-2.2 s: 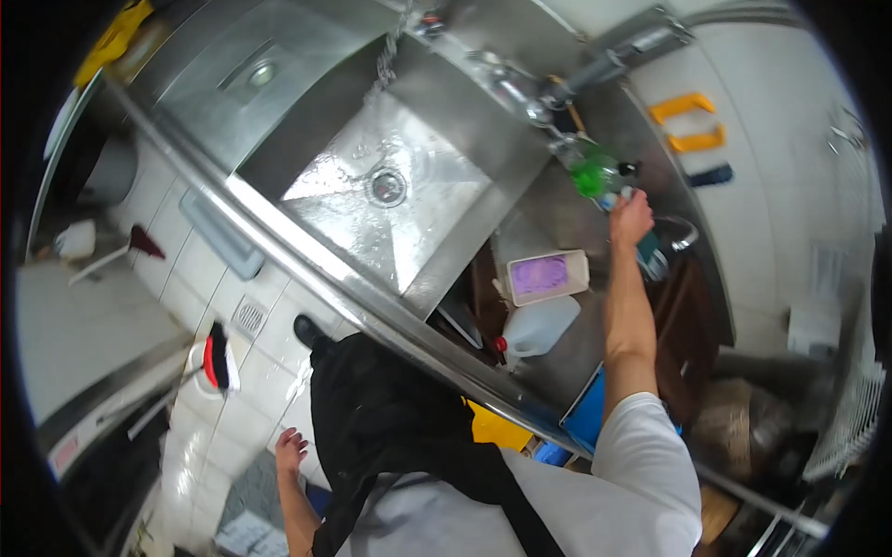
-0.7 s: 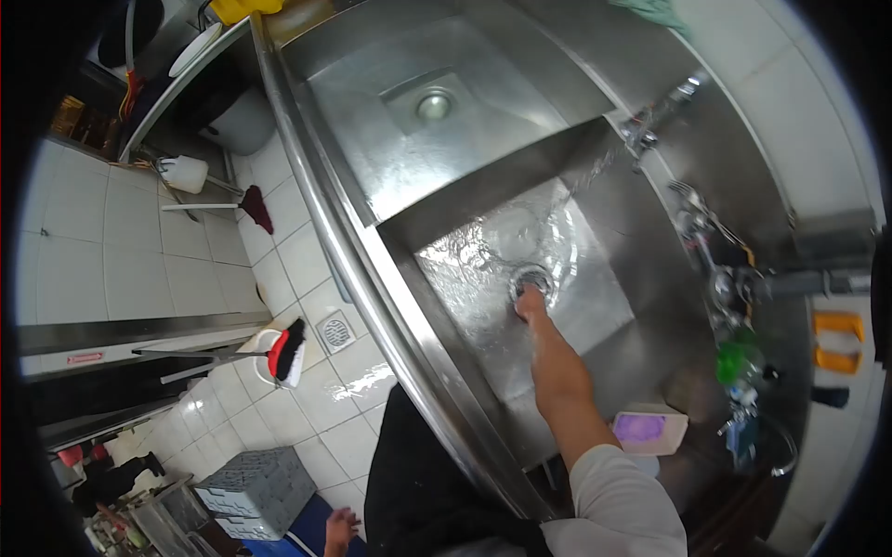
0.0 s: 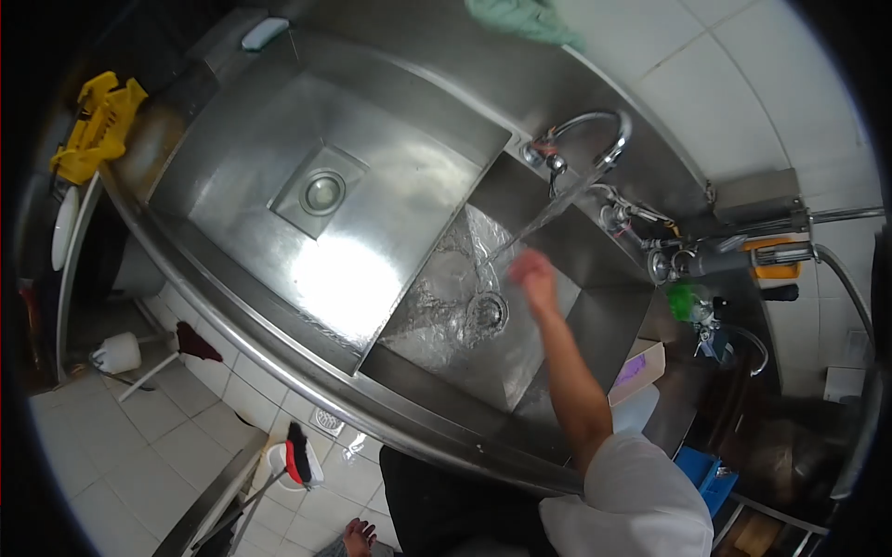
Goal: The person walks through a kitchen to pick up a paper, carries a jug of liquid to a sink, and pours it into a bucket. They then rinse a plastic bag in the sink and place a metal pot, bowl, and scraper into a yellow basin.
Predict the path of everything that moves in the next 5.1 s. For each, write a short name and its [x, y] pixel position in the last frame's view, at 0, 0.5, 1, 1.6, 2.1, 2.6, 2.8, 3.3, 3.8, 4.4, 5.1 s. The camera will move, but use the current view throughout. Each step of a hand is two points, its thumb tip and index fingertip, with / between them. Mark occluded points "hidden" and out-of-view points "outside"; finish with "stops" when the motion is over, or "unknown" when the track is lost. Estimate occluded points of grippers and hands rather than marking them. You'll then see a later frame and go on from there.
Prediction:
left hand: [359, 518]/[358, 514] [372, 524]/[369, 518] [197, 342]/[173, 335] [185, 261]/[171, 236] [185, 268]/[162, 241] [192, 277]/[162, 255] [195, 274]/[179, 269] [403, 459]/[416, 438] [531, 521]/[535, 515] [507, 499]/[511, 490] [643, 512]/[645, 503]
right hand: [525, 265]/[523, 253] [572, 156]/[559, 146] [325, 262]/[324, 255] [305, 204]/[308, 195] [293, 194]/[301, 195] [330, 162]/[338, 143] [451, 366]/[454, 358] outside [554, 553]/[551, 552] [568, 532]/[567, 531] [639, 511]/[644, 511]

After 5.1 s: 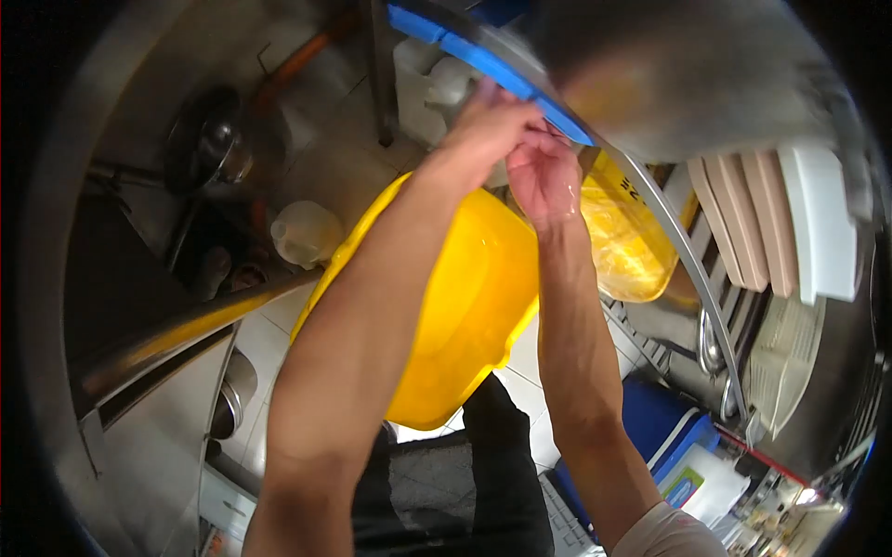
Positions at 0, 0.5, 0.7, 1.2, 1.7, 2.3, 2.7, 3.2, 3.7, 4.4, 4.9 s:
clear plastic bag of white powder: hidden hidden hidden [494, 128] outside hidden hidden hidden hidden hidden hidden
blue plastic container lid: [488, 65] [496, 45] [480, 40] [492, 69] [476, 122] stops
left hand: [529, 113]/[505, 89] [517, 96]/[509, 69] [509, 81]/[507, 57] [432, 87]/[464, 45] outside unknown
right hand: [530, 124]/[541, 100] [440, 78]/[433, 81] [471, 70]/[465, 63] [483, 167]/[463, 178] unknown

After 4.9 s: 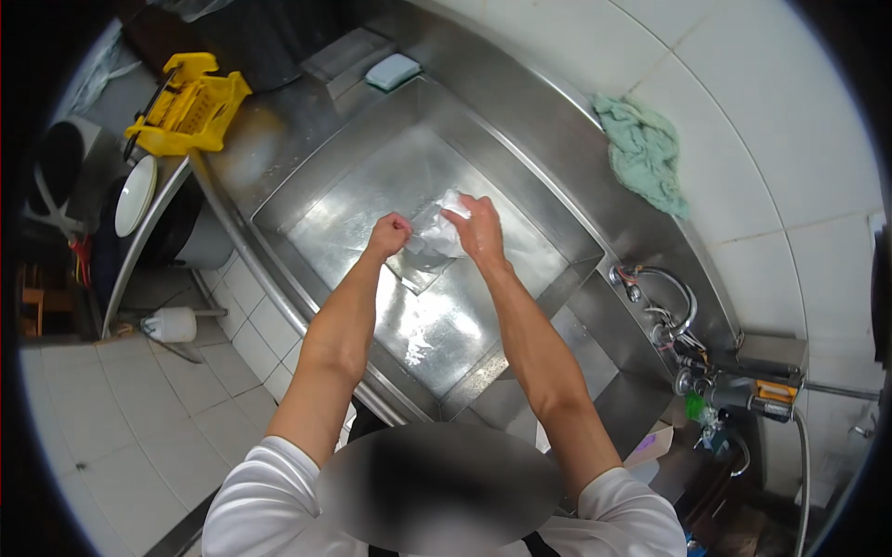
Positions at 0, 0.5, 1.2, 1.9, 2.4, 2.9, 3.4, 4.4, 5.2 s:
clear plastic bag of white powder: [438, 224] [421, 231] [429, 230] [447, 237] [470, 261] [495, 355] outside outside [601, 550]
left hand: [411, 226]/[408, 224] [402, 236]/[399, 233] [425, 230]/[426, 216] [424, 215]/[429, 207] [459, 233]/[470, 231] [380, 296]/[388, 269] [479, 540]/[490, 539] outside [605, 548]/[602, 543]
right hand: [446, 211]/[456, 196] [431, 211]/[433, 202] [438, 214]/[433, 199] [467, 222]/[470, 211] [472, 247]/[480, 234] [540, 321]/[550, 312] outside outside [605, 540]/[605, 536]

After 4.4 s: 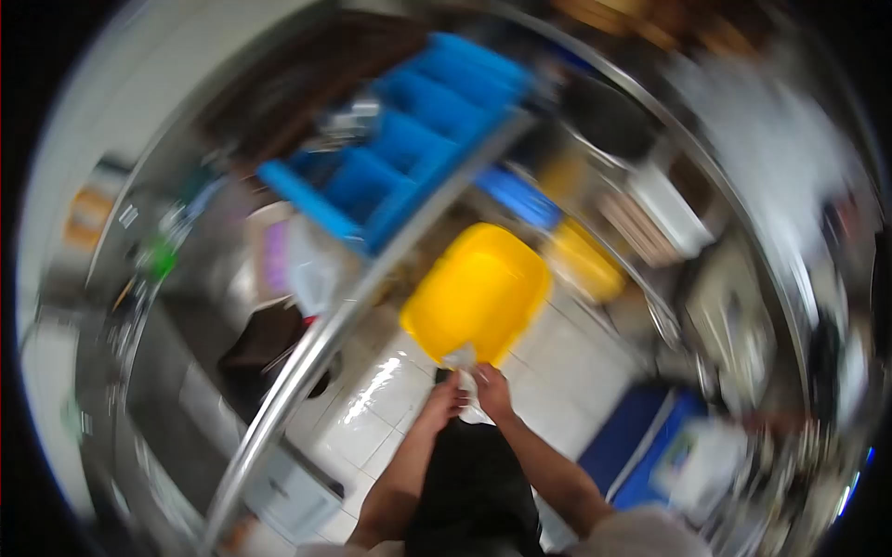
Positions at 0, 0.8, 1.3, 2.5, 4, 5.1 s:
clear plastic bag of white powder: [464, 373] [469, 249] [505, 208] hidden hidden hidden
blue plastic container lid: [519, 198] [517, 199] [512, 175] [514, 195] stops
left hand: [453, 369]/[460, 380] [460, 247]/[458, 248] [497, 194]/[498, 190] [409, 481]/[405, 478] [393, 492]/[385, 486] [428, 220]/[415, 215]
right hand: [476, 371]/[476, 366] [500, 214]/[494, 215] [518, 179]/[511, 173] [474, 449]/[473, 442] [489, 415]/[490, 410] [484, 336]/[484, 330]

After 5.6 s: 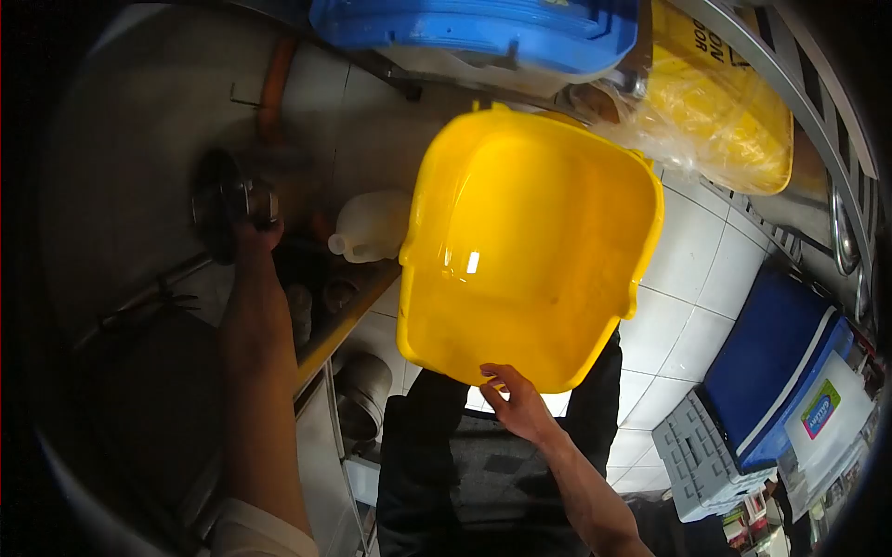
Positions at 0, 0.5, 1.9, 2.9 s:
metal pot with two handles: [251, 199] [259, 187] outside outside
small metal bowl: hidden hidden [627, 502] [629, 435]
left hand: [239, 202]/[255, 199] [205, 211]/[217, 204] outside/[499, 535] outside/[528, 551]
right hand: [483, 384]/[484, 366] [387, 364]/[383, 341] outside/[616, 552] unknown

